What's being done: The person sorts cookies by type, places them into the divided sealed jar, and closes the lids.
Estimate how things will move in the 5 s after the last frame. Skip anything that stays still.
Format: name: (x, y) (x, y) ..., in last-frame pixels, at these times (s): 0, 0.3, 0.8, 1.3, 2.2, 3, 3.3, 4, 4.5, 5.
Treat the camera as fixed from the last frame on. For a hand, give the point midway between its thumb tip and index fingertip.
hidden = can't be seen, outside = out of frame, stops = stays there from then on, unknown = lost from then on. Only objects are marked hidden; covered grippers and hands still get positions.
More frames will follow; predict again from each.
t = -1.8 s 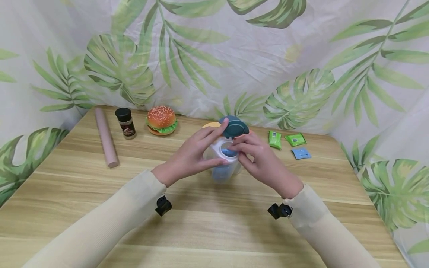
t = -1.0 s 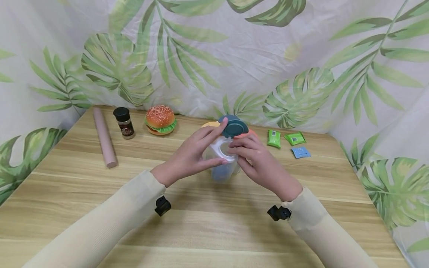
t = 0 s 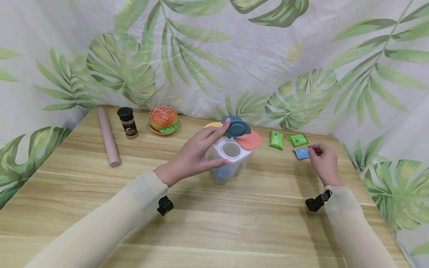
blue cookie packet: (302, 153) (301, 153) (302, 152) (305, 152) (300, 144) (266, 133) (248, 137) (232, 143) (233, 145) (234, 146)
right hand: (300, 147) (300, 150) (298, 151) (300, 151) (295, 140) (264, 128) (246, 134) (231, 142) (231, 145) (232, 147)

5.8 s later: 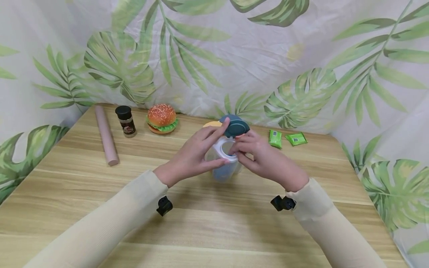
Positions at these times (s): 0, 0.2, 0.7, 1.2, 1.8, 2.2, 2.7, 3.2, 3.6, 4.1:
left hand: (221, 141) (220, 141) (220, 142) (221, 137) (221, 138) (218, 146) (218, 149) stops
right hand: (225, 155) (226, 155) (242, 129) (236, 128) (233, 140) (232, 152) (230, 156) stops

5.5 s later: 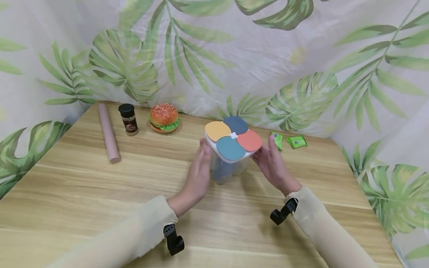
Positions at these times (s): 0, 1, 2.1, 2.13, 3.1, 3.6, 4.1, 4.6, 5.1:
left hand: (198, 142) (198, 124) (220, 145) (220, 147) (222, 155) (222, 155) (223, 153) (223, 147) (223, 145)
right hand: (250, 135) (241, 164) (243, 161) (241, 160) (235, 162) (234, 162) (235, 157) (236, 143) (235, 133)

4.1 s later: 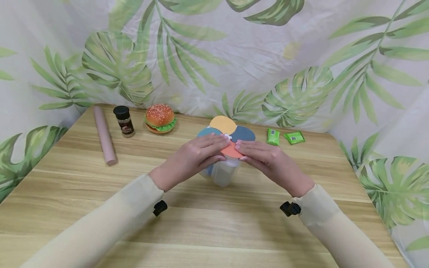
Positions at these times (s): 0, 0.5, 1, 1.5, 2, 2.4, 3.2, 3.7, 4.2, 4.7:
green cookie packet: (273, 137) (273, 137) (273, 137) (273, 137) (273, 137) (273, 137) (271, 141) stops
right hand: (231, 155) (232, 141) (230, 131) (229, 128) (258, 122) (269, 131) (264, 138) (263, 138) (261, 140) (261, 136)

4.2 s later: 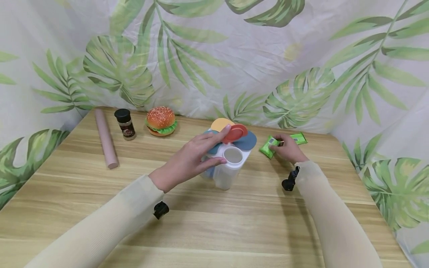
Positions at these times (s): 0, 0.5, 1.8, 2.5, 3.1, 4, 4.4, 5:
green cookie packet: (269, 147) (270, 145) (240, 141) (235, 150) (232, 155) (225, 175) stops
right hand: (262, 142) (263, 137) (236, 136) (228, 150) (225, 157) (244, 148) (275, 134) (281, 143)

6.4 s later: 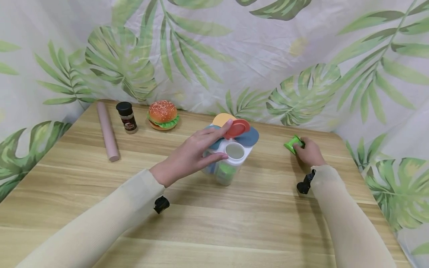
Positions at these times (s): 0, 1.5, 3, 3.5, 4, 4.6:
green cookie packet: (294, 144) (279, 125) (236, 146) (232, 152) (231, 152) (234, 156)
right hand: (289, 140) (276, 120) (231, 147) (227, 155) (227, 157) (235, 149)

